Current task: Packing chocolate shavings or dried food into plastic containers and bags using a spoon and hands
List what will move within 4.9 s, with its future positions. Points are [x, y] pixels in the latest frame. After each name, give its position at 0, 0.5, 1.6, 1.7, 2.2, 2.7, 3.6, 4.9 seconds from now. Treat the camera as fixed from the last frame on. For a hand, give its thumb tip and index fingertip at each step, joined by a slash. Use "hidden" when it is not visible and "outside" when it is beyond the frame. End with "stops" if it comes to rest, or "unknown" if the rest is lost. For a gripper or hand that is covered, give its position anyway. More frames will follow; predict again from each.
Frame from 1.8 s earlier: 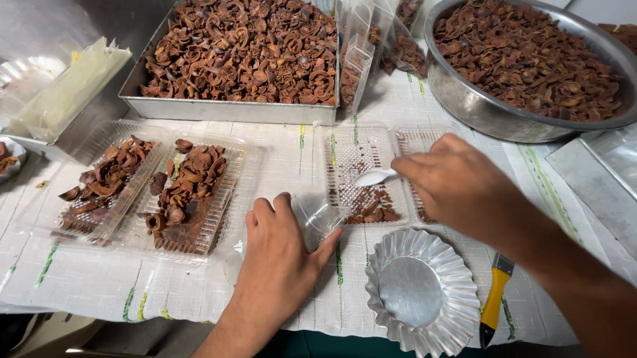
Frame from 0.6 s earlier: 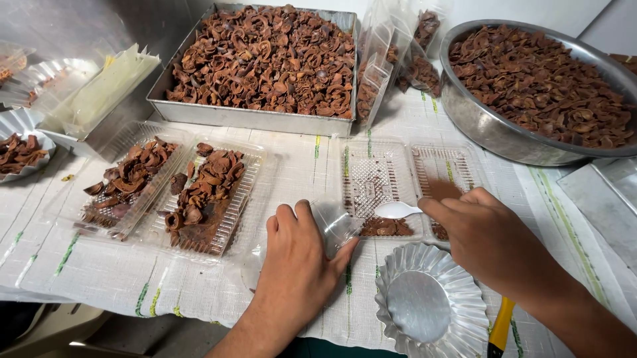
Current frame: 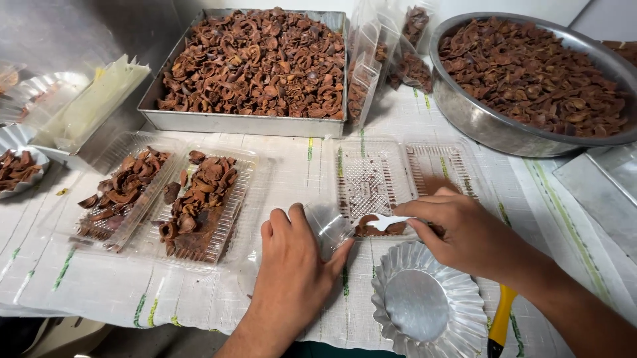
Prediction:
white plastic spoon: [388, 221] [387, 203] [368, 212] [371, 218] [371, 217] [373, 218] [379, 218] [389, 189]
left hand: [352, 240]/[310, 232] [350, 244]/[307, 229] [344, 239]/[302, 224] [344, 238]/[302, 224] [343, 240]/[301, 224] [345, 239]/[300, 219] [348, 238]/[305, 222] [351, 243]/[309, 228]
right hand: [411, 225]/[392, 214] [415, 206]/[398, 199] [401, 229]/[377, 210] [404, 234]/[381, 216] [424, 250]/[384, 215] [424, 232]/[387, 210] [422, 219]/[389, 208] [434, 191]/[418, 204]

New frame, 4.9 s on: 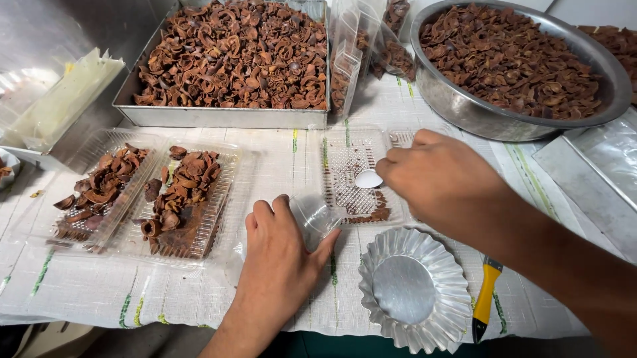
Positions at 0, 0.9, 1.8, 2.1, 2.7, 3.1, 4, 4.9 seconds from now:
white plastic spoon: [373, 178] hidden hidden hidden hidden [370, 189] [378, 192] [361, 207]
right hand: [418, 178]/[402, 191] [376, 201]/[377, 211] [385, 214]/[365, 220] [356, 217]/[348, 222] [371, 208]/[362, 212] [415, 183]/[396, 186] [427, 200]/[388, 183] [397, 212]/[367, 199]

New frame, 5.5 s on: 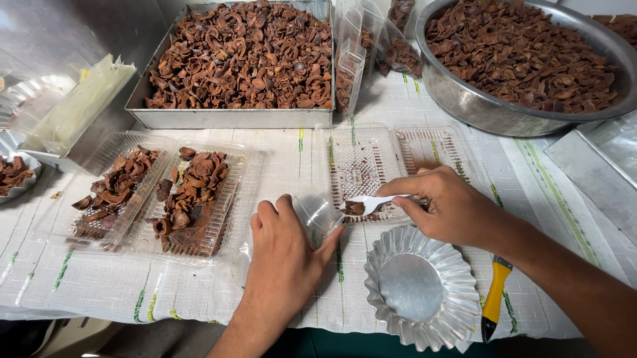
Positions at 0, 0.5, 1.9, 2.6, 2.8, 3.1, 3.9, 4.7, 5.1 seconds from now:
white plastic spoon: [372, 203] [325, 218] [387, 201] [368, 209] [369, 211] [368, 209] [358, 204] [367, 184] [322, 207]
left hand: [342, 228]/[297, 214] [344, 236]/[299, 211] [337, 230]/[293, 216] [338, 230]/[294, 217] [338, 229]/[295, 220] [339, 229]/[295, 217] [337, 230]/[294, 222] [334, 231]/[288, 215] [332, 230]/[284, 204]
right hand: [396, 203]/[376, 194] [376, 217]/[339, 207] [441, 210]/[403, 205] [417, 210]/[402, 222] [408, 207]/[404, 223] [408, 205]/[403, 220] [390, 203]/[366, 200] [384, 186]/[371, 176] [372, 197]/[343, 198]

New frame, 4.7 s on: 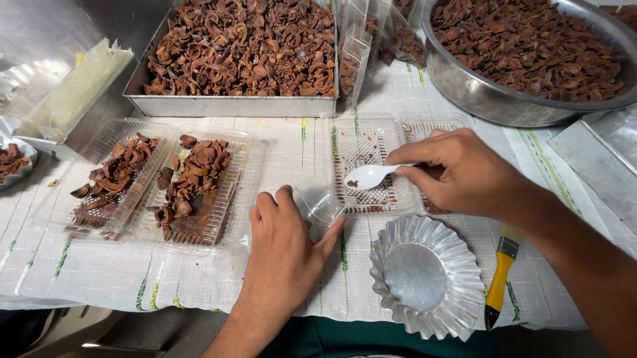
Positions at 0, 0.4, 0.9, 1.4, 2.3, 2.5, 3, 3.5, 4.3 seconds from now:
white plastic spoon: [377, 174] [334, 196] [346, 193] [375, 185] [366, 199] [368, 199] [363, 171] [442, 120] [418, 172]
small clear zip bag: [317, 214] [314, 213] [313, 215] [313, 214] [312, 213] [313, 214] [315, 213] [302, 213] [381, 171]
left hand: [343, 221]/[296, 205] [341, 220]/[293, 194] [339, 218]/[296, 209] [338, 219]/[296, 211] [339, 218]/[296, 210] [339, 219]/[295, 209] [342, 221]/[295, 203] [325, 205]/[298, 169] [404, 223]/[374, 149]
right hand: [395, 176]/[382, 166] [384, 186]/[355, 187] [398, 204]/[375, 206] [412, 188]/[394, 196] [404, 200]/[373, 195] [398, 192]/[373, 192] [392, 176]/[368, 163] [435, 156]/[431, 145] [367, 256]/[355, 201]

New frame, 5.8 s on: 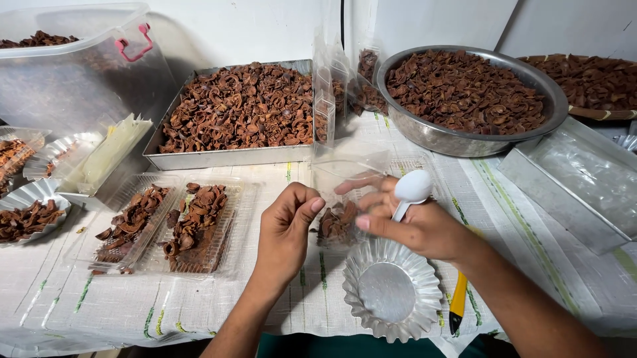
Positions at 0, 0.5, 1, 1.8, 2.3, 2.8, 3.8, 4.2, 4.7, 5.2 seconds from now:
white plastic spoon: [408, 196] [449, 170] [435, 143] [363, 101] [458, 137] [441, 145] [392, 178] [396, 182] [416, 173] [427, 194]
small clear zip bag: [343, 199] [369, 172] [366, 148] [355, 94] [389, 131] [379, 143] [378, 154] [391, 147] [371, 139] [375, 148]
left hand: [321, 201]/[318, 214] [332, 233]/[349, 224] [335, 209]/[346, 204] [317, 206]/[308, 193] [337, 191]/[345, 192] [338, 195]/[350, 194] [331, 205]/[338, 206] [339, 198]/[335, 199] [341, 193]/[355, 206] [339, 189]/[354, 204]
right hand: [362, 224]/[341, 194] [379, 191]/[352, 166] [372, 163]/[350, 154] [350, 114]/[356, 108] [399, 142]/[397, 138] [389, 154]/[380, 146] [342, 209]/[338, 172] [343, 211]/[335, 184] [347, 170]/[342, 138] [354, 195]/[350, 139]

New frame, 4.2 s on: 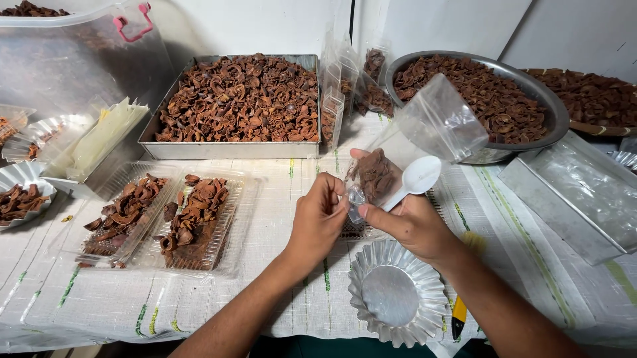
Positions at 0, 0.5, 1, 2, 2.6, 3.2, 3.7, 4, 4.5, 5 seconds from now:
white plastic spoon: [411, 185] [438, 177] [448, 198] [425, 190] [409, 190] [384, 181] [405, 164] [414, 110] [367, 109] [417, 128]
small clear zip bag: [406, 149] [389, 140] [392, 149] [419, 168] [405, 172] [392, 168] [383, 155] [389, 112] [352, 101] [349, 111]
left hand: [348, 197]/[343, 198] [354, 193]/[366, 207] [350, 189]/[365, 204] [347, 199]/[355, 206] [351, 198]/[355, 206] [343, 193]/[347, 201] [335, 183]/[342, 194] [321, 187]/[325, 189] [319, 195]/[324, 192] [321, 213]/[307, 193]
right hand: [355, 211]/[348, 183] [369, 170]/[361, 137] [372, 196]/[369, 138] [347, 223]/[350, 168] [347, 224]/[352, 175] [340, 230]/[347, 169] [360, 188]/[352, 153] [379, 128]/[373, 112] [345, 120]/[348, 111] [394, 151]/[394, 128]

